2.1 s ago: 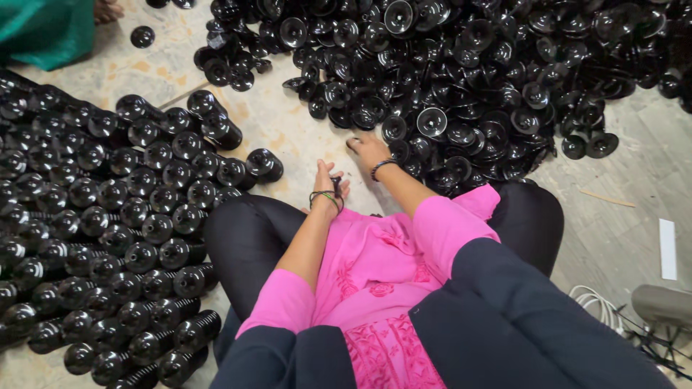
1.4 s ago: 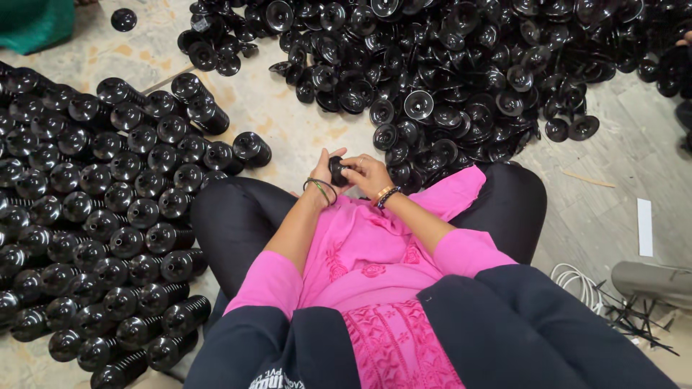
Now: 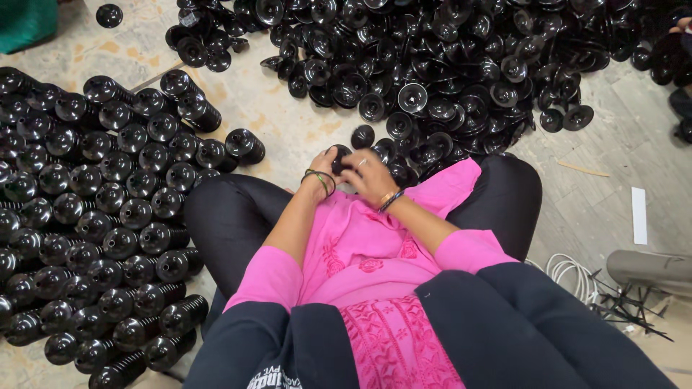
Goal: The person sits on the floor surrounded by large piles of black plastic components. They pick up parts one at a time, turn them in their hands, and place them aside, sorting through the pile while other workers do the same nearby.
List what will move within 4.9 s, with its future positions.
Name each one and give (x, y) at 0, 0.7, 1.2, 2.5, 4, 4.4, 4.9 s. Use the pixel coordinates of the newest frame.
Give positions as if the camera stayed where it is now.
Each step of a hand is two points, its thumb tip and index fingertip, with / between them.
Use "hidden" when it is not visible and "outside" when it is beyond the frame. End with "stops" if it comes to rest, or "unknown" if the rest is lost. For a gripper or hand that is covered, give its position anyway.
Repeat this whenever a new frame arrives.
black plastic disc: (339, 159) (348, 172) (350, 173) hidden hidden hidden hidden
black plastic disc: (362, 136) (362, 136) (362, 136) (362, 136) (337, 154) hidden hidden
black plastic disc: (372, 107) (372, 107) (372, 107) (372, 107) (372, 107) (367, 107) (345, 157)
left hand: (335, 143)/(346, 146) (341, 165)/(343, 173) (344, 173)/(347, 173) (327, 141)/(332, 144) (326, 140)/(342, 154) (329, 139)/(334, 148) (338, 150)/(344, 146)
right hand: (349, 168)/(349, 157) (347, 173)/(341, 168) (347, 173)/(342, 168) (343, 151)/(341, 150) (333, 148)/(327, 142) (367, 109)/(374, 99) (350, 174)/(353, 161)

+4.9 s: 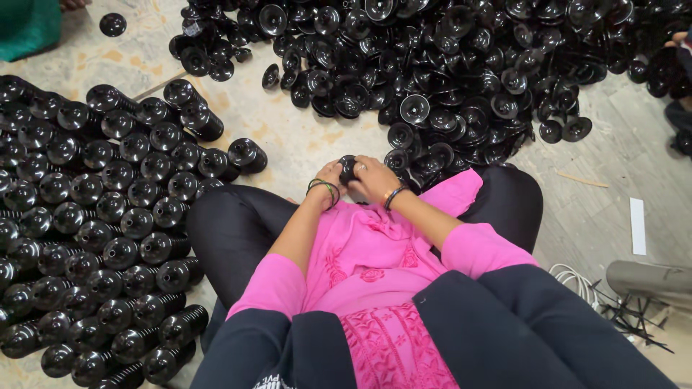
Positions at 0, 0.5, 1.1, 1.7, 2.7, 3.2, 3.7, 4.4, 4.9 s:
stack of black plastic discs: (348, 177) (348, 177) (348, 177) (348, 177) hidden hidden (352, 181) (362, 175) (292, 143)
black plastic disc: (401, 135) (401, 135) (401, 135) (383, 142) (341, 176) (352, 174) hidden hidden hidden
left hand: (340, 160)/(346, 156) (348, 165)/(350, 158) (342, 159)/(334, 153) (346, 167)/(352, 171) (319, 153)/(345, 153) (331, 152)/(343, 142) (331, 156)/(344, 166) (368, 177)/(367, 165) (293, 158)/(303, 125)
right hand: (352, 185)/(356, 172) (354, 177)/(348, 168) (392, 159)/(394, 148) (381, 159)/(382, 153) (351, 183)/(347, 166) (360, 171)/(358, 162) (361, 167)/(357, 163) (377, 177)/(377, 155) (410, 158)/(415, 143)

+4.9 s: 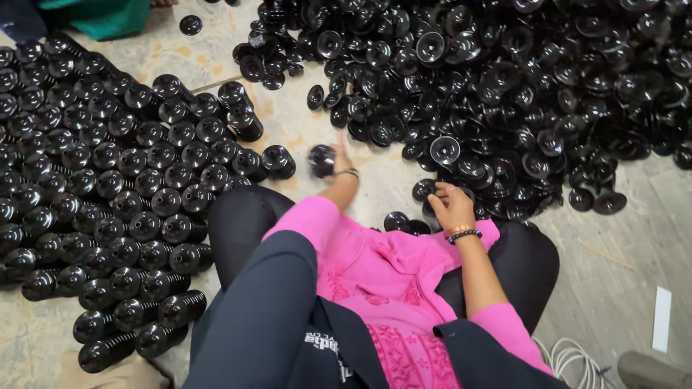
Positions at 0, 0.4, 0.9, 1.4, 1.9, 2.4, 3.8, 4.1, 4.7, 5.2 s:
stack of black plastic discs: (321, 161) (265, 154) (194, 156) (150, 174) hidden hidden hidden hidden hidden hidden
stack of black plastic discs: (278, 162) (253, 173) (213, 164) (169, 194) hidden hidden hidden hidden hidden hidden
left hand: (320, 173)/(335, 145) (269, 165)/(274, 138) (222, 163)/(214, 138) (182, 191)/(175, 165) (318, 164)/(299, 140) (373, 248)/(371, 236) (366, 186)/(372, 184) (366, 181)/(380, 192) (357, 176)/(357, 181) (361, 172)/(361, 171)
right hand: (431, 196)/(438, 183) (416, 193)/(420, 180) (414, 197)/(418, 185) (399, 204)/(402, 193) (393, 234)/(392, 218) (408, 193)/(412, 188) (377, 203)/(377, 196) (378, 201)/(378, 194) (402, 190)/(402, 178) (375, 188)/(375, 190)

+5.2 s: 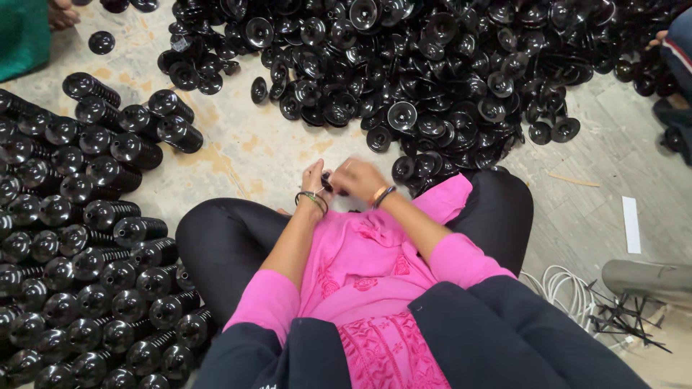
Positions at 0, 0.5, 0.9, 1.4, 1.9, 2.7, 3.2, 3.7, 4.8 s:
black plastic disc: (378, 138) (337, 176) (334, 184) (340, 183) hidden hidden hidden hidden hidden
left hand: (324, 157)/(324, 156) (311, 152)/(334, 155) (319, 155)/(338, 154) (320, 165)/(335, 181) (319, 158)/(328, 169) (313, 153)/(325, 165) (311, 157)/(340, 160) (324, 159)/(348, 158) (316, 160)/(325, 170)
right hand: (342, 169)/(342, 172) (350, 165)/(354, 161) (342, 179)/(337, 171) (341, 185)/(335, 178) (389, 164)/(384, 156) (385, 150)/(387, 137) (343, 187)/(341, 168) (343, 184)/(340, 175) (393, 166)/(391, 152)

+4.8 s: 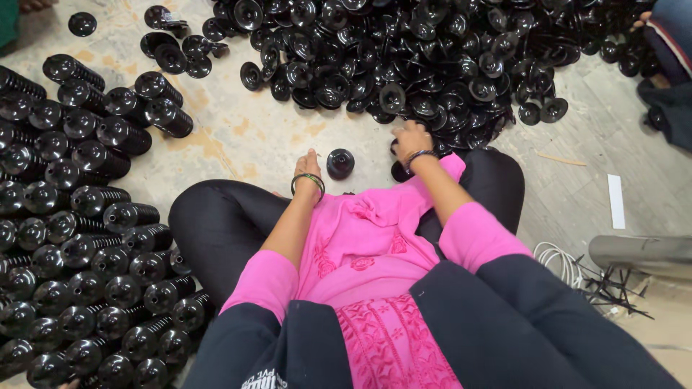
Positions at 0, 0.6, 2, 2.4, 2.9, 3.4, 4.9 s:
stack of black plastic discs: (341, 163) (341, 163) (341, 163) (341, 163) (341, 163) (341, 163) (355, 171)
left hand: (310, 141)/(319, 152) (314, 143)/(326, 149) (296, 136)/(309, 139) (324, 142)/(337, 156) (328, 140)/(330, 147) (308, 138)/(318, 142) (298, 139)/(310, 146)
right hand: (387, 146)/(385, 132) (361, 143)/(363, 136) (342, 157)/(334, 153) (339, 154)/(335, 148) (379, 129)/(393, 99) (357, 161)/(360, 148) (340, 169)/(352, 141)

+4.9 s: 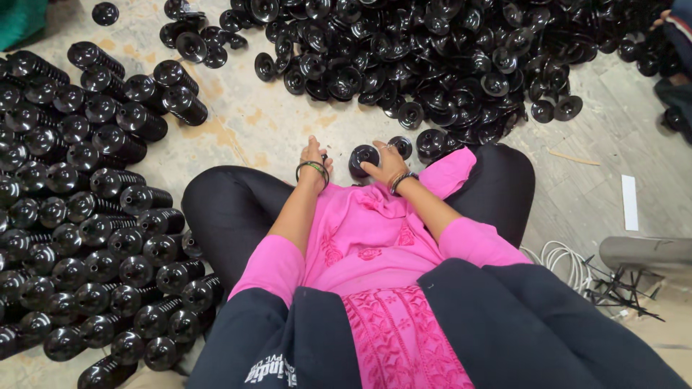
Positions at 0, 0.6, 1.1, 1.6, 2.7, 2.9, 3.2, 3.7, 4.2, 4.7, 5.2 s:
stack of black plastic discs: (364, 161) (245, 146) (230, 151) stops
black plastic disc: (400, 147) (400, 147) (330, 148) (356, 153) (359, 159) (359, 159) (359, 159) (359, 159) (359, 159) (359, 159) hidden
black plastic disc: hidden hidden hidden hidden (409, 114) (402, 115) (352, 146) (352, 134) (358, 132) (362, 119) (338, 150)
left hand: (309, 129)/(320, 136) (227, 123)/(251, 116) (316, 123)/(336, 127) (321, 123)/(333, 139) (324, 127)/(342, 135) (329, 128)/(342, 136) (336, 129)/(346, 141) (339, 130)/(337, 138) (334, 125)/(341, 135) (338, 129)/(336, 136) (327, 122)/(337, 134)
right hand: (350, 160)/(363, 132) (341, 149)/(339, 133) (348, 147)/(347, 143) (356, 149)/(353, 148) (402, 116)/(406, 102) (402, 122)/(410, 96) (360, 137)/(359, 128) (379, 106)/(385, 91) (363, 128)/(365, 124) (354, 121)/(362, 106) (346, 144)/(343, 129)

